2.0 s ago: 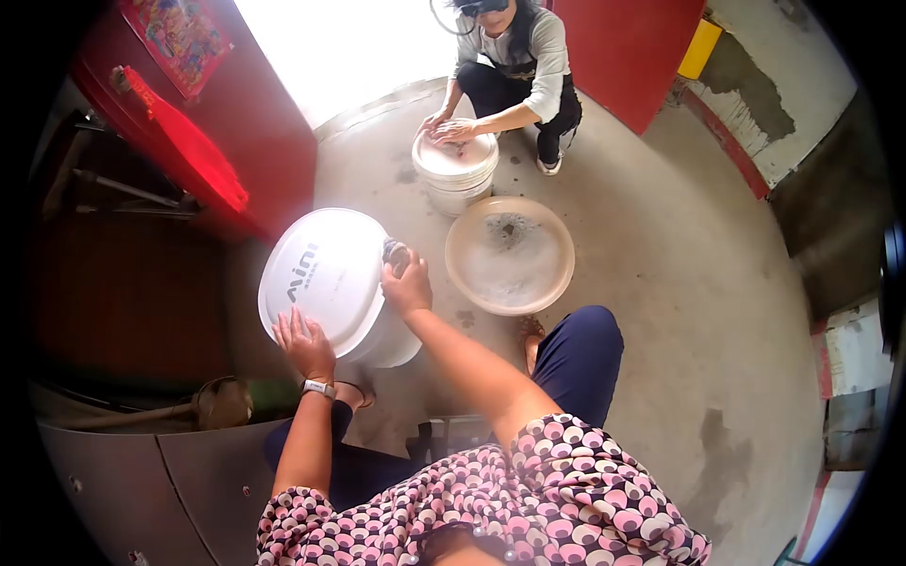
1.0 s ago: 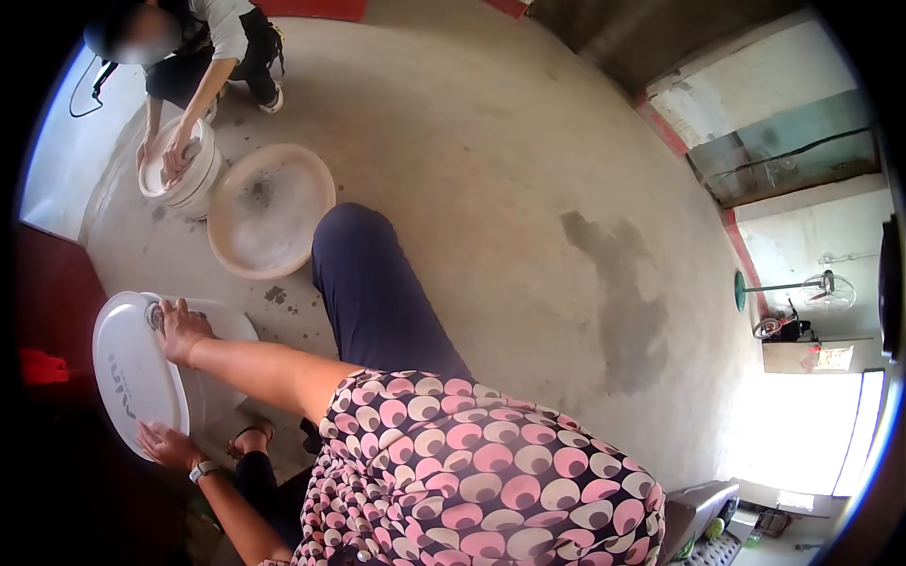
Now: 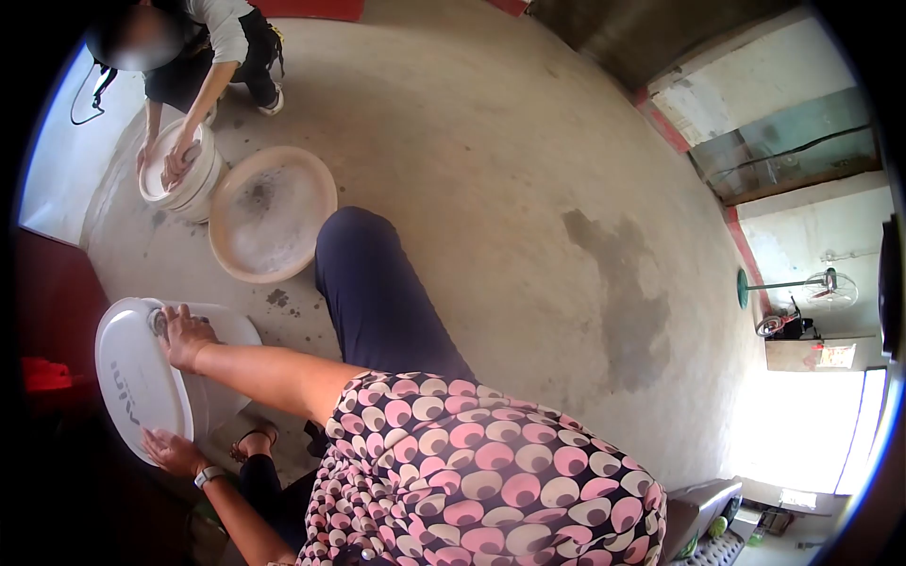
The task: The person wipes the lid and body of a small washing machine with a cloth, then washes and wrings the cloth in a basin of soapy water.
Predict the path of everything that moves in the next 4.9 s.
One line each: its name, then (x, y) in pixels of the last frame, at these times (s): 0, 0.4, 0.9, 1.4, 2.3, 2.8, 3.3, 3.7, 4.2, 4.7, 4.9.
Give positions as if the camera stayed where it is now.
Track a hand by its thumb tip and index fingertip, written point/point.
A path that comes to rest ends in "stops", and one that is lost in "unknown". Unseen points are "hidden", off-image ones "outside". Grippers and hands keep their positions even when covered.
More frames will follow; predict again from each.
white mini washing machine: (170, 380) (169, 380) (170, 380) (168, 379) (164, 377) (160, 375) (161, 371) (151, 407) (160, 395) (168, 380) (172, 384)
grey-blue patterned cloth: (159, 323) (158, 324) (159, 324) (159, 324) (160, 325) (160, 328) (159, 325) (154, 343) (133, 320) (223, 316) (229, 321)
right hand: (164, 339)/(170, 305) (164, 340)/(169, 307) (164, 340)/(169, 306) (163, 340)/(168, 309) (161, 340)/(166, 307) (159, 341)/(164, 308) (162, 350)/(164, 317) (155, 378)/(152, 340) (132, 314)/(144, 332) (215, 304)/(227, 320) (218, 313)/(226, 328)

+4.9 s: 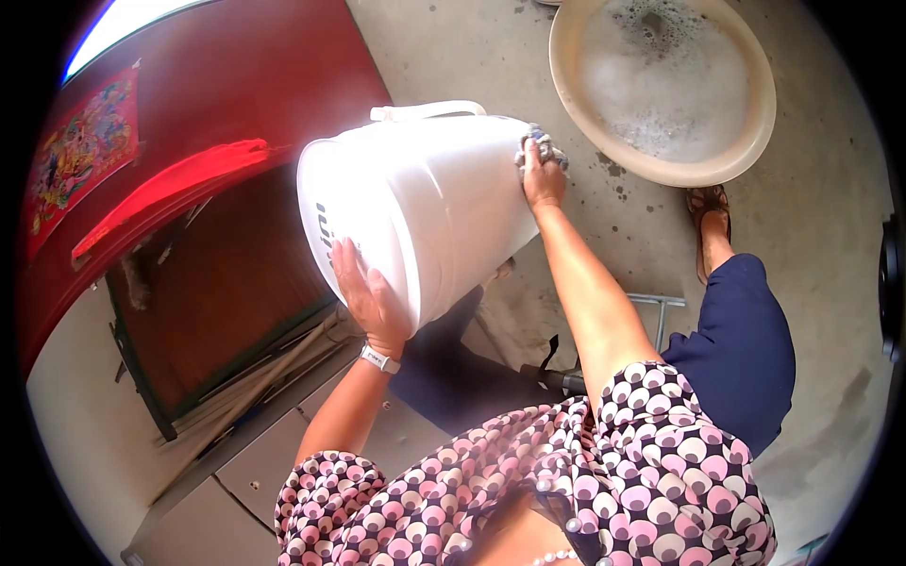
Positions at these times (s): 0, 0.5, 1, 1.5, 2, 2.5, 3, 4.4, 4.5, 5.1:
white mini washing machine: (416, 212) (414, 232) (412, 223) (418, 209) (418, 218) (417, 220) (410, 221) (400, 248) stops
grey-blue patterned cloth: (538, 146) (394, 134) (428, 134) (547, 218) (542, 217) (519, 142) (494, 117) (474, 183) (499, 210) (519, 154)
left hand: (374, 269)/(349, 237) (368, 285)/(342, 252) (366, 283)/(341, 250) (369, 279)/(343, 246) (366, 288)/(340, 254) (365, 292)/(339, 257) (365, 299)/(339, 263) (368, 260)/(342, 230) (369, 259)/(342, 229) (364, 273)/(340, 242)
right hand: (529, 134)/(528, 146) (356, 166)/(364, 152) (429, 143)/(431, 128) (557, 181)/(558, 195) (571, 185)/(553, 202) (514, 141)/(542, 133) (482, 120)/(505, 111) (456, 208)/(491, 192) (479, 228)/(507, 215) (511, 163)/(524, 152)

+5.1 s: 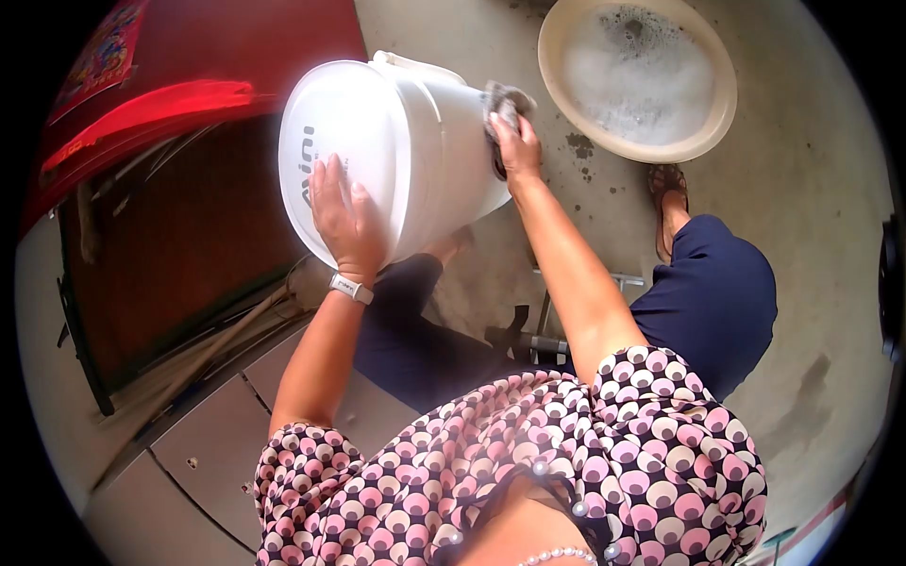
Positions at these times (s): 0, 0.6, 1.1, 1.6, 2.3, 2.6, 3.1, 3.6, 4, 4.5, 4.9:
white mini washing machine: (392, 161) (387, 159) (360, 174) (338, 195) (342, 146) (390, 155) (434, 148) (461, 148) (499, 157) (489, 158) (475, 147)
grey-blue patterned cloth: (504, 110) (498, 132) (492, 154) (472, 188) (472, 129) (499, 102) (616, 45) (565, 29) (508, 29) (514, 33) (523, 42)
left hand: (357, 184)/(336, 153) (356, 183)/(333, 155) (367, 173)/(341, 148) (394, 250)/(355, 212) (426, 159)/(367, 129) (432, 164)/(379, 134) (432, 153)/(387, 136) (439, 165)/(394, 143) (465, 166)/(419, 140) (455, 163)/(419, 137) (448, 162)/(418, 137)
right hand: (498, 113)/(507, 113) (483, 209)/(484, 216) (477, 128)/(483, 133) (457, 152)/(454, 152) (461, 116)/(454, 117) (521, 70)/(499, 84) (624, 5)/(613, 19) (573, 3)/(562, 8) (535, 26)/(518, 23) (536, 23)/(510, 20) (551, 28)/(522, 29)

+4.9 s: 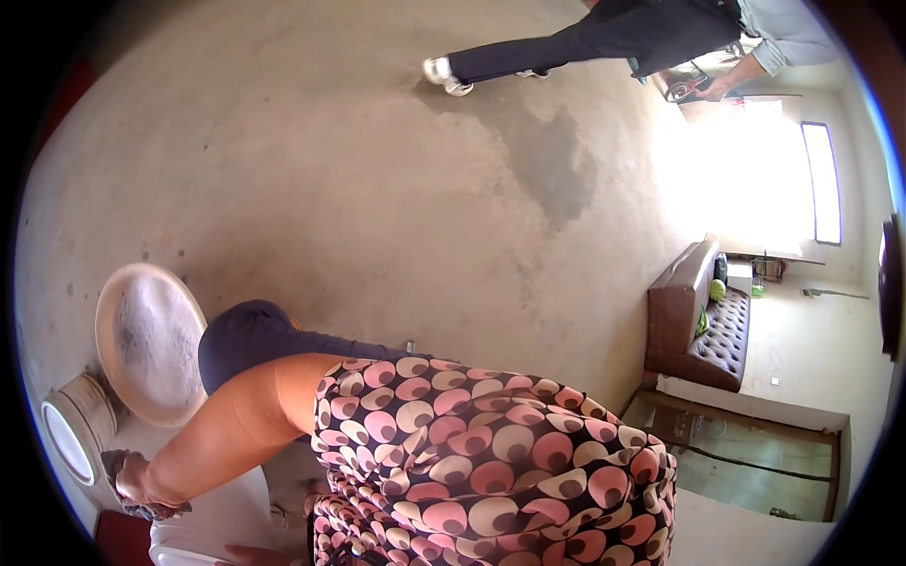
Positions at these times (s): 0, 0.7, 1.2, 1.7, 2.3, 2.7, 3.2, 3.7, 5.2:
white mini washing machine: (212, 524) (214, 534) (213, 535) (214, 545) (213, 549) (211, 548) (201, 531) (196, 536) (190, 541)
grey-blue patterned cloth: (134, 488) (137, 491) (140, 491) (140, 495) (139, 497) (150, 512) (130, 471) (134, 474) (162, 342)
left hand: (226, 545)/(214, 561) (227, 555)/(213, 561) (228, 558)/(212, 562) (227, 557)/(212, 562) (226, 558)/(211, 563) (228, 562)/outside outside/(242, 560) outside (238, 560)/(224, 556)
right hand: (120, 472)/(127, 481) (126, 475)/(137, 486) (129, 472)/(143, 491) (135, 492)/(143, 492) (135, 498)/(146, 510) (136, 502)/(146, 513) (108, 456)/(110, 464) (106, 453)/(110, 461) (96, 366)/(106, 378)

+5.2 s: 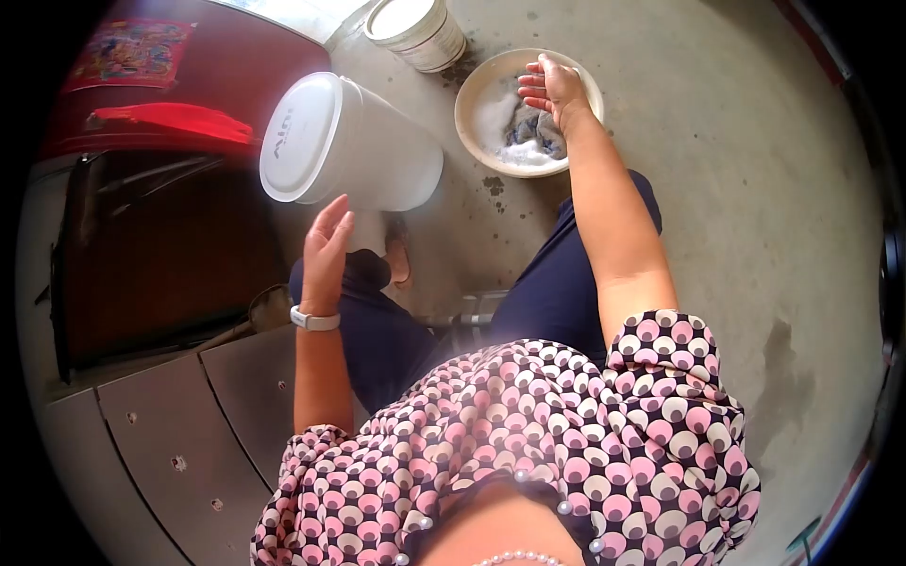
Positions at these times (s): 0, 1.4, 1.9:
left hand: (352, 213)/(349, 194) (485, 83)/(496, 78) (447, 102)/(461, 96)
right hand: (544, 52)/(529, 64) (525, 130)/(516, 144) (521, 210)/(521, 200)

